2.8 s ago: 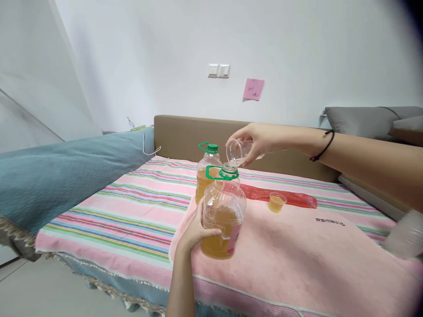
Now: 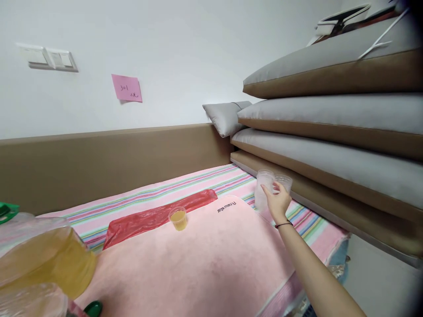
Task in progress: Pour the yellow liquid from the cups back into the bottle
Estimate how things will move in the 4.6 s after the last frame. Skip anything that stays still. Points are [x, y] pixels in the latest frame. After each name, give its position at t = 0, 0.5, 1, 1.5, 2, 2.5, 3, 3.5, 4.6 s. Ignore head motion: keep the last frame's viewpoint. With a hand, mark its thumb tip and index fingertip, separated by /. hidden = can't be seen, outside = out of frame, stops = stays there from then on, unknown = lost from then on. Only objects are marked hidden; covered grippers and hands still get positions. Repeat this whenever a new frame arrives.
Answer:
small clear plastic cup: [178, 218] [178, 218] [178, 218] [180, 225] [142, 228] [12, 286] outside [5, 292] outside
right hand: [263, 183]/[272, 182] [267, 197]/[272, 188] [198, 234]/[202, 216] [168, 229]/[179, 215] [114, 242]/[132, 214] outside outside outside outside

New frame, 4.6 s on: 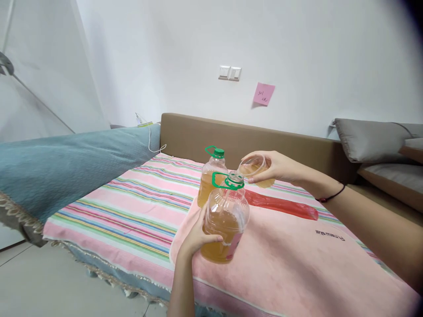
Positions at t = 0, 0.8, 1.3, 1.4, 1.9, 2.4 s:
small clear plastic cup: [257, 171] [256, 168] [253, 166] [253, 166] [251, 164] [248, 161]

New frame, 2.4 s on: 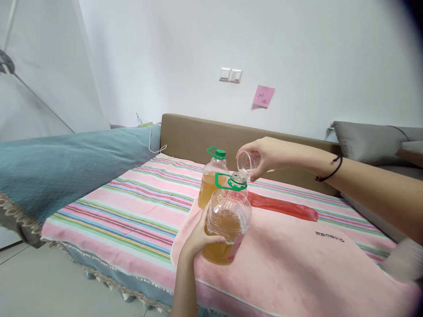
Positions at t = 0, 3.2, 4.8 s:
large plastic bottle with green handle and pink label: [227, 222] [219, 212] hidden
left hand: [228, 241]/[218, 203] [223, 221]/[206, 204] unknown
right hand: [250, 180]/[239, 165] [378, 267]/[379, 263] [324, 280]/[318, 268]

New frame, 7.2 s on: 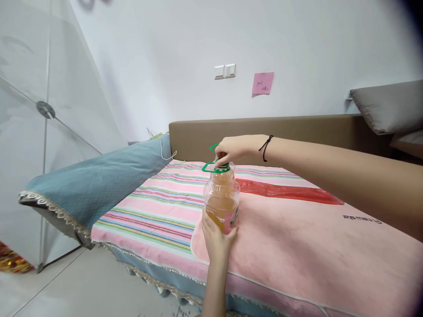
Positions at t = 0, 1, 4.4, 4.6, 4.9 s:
left hand: [233, 225]/[204, 207] [234, 224]/[204, 208] outside [302, 285]/[292, 274] [331, 205]/[325, 233]
right hand: [214, 168]/[225, 164] [213, 164]/[224, 167] outside outside outside

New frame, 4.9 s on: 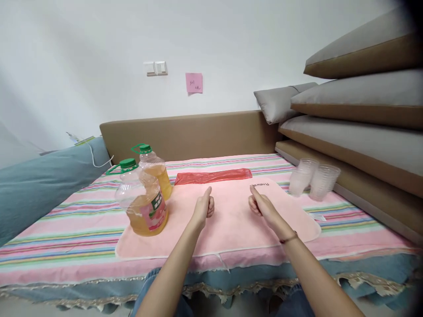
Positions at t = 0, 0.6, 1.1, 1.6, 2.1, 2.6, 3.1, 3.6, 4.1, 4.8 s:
left hand: [212, 188]/[210, 209] [202, 191]/[207, 215] [206, 194]/[211, 217] [207, 194]/[211, 217] [210, 192]/[211, 215] [208, 192]/[210, 215] [202, 195]/[209, 218] [158, 203]/[142, 197] [155, 206]/[112, 205] [154, 207]/[115, 201]
right hand: [252, 186]/[257, 211] [239, 186]/[238, 211] [239, 191]/[242, 216] [244, 189]/[245, 215] [243, 187]/[244, 212] [243, 188]/[245, 213] [239, 190]/[244, 215] [199, 211]/[204, 206] [104, 172]/[134, 170] [117, 171]/[133, 174]

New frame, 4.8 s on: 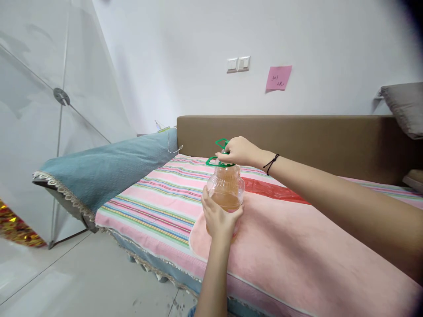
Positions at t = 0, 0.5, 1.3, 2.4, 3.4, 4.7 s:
large plastic bottle with green handle and pink label: [225, 191] [226, 191] [225, 192] [227, 194] [289, 200] [289, 200]
green bottle cap: [226, 154] [227, 154] [228, 146] [245, 201] stops
left hand: [239, 205]/[205, 185] [238, 206]/[205, 185] [238, 206]/[204, 186] [241, 203]/[202, 183] [404, 281]/outside outside
right hand: [216, 155]/[233, 162] [220, 161]/[232, 161] [232, 158]/[220, 149] [268, 210]/[271, 197] outside outside

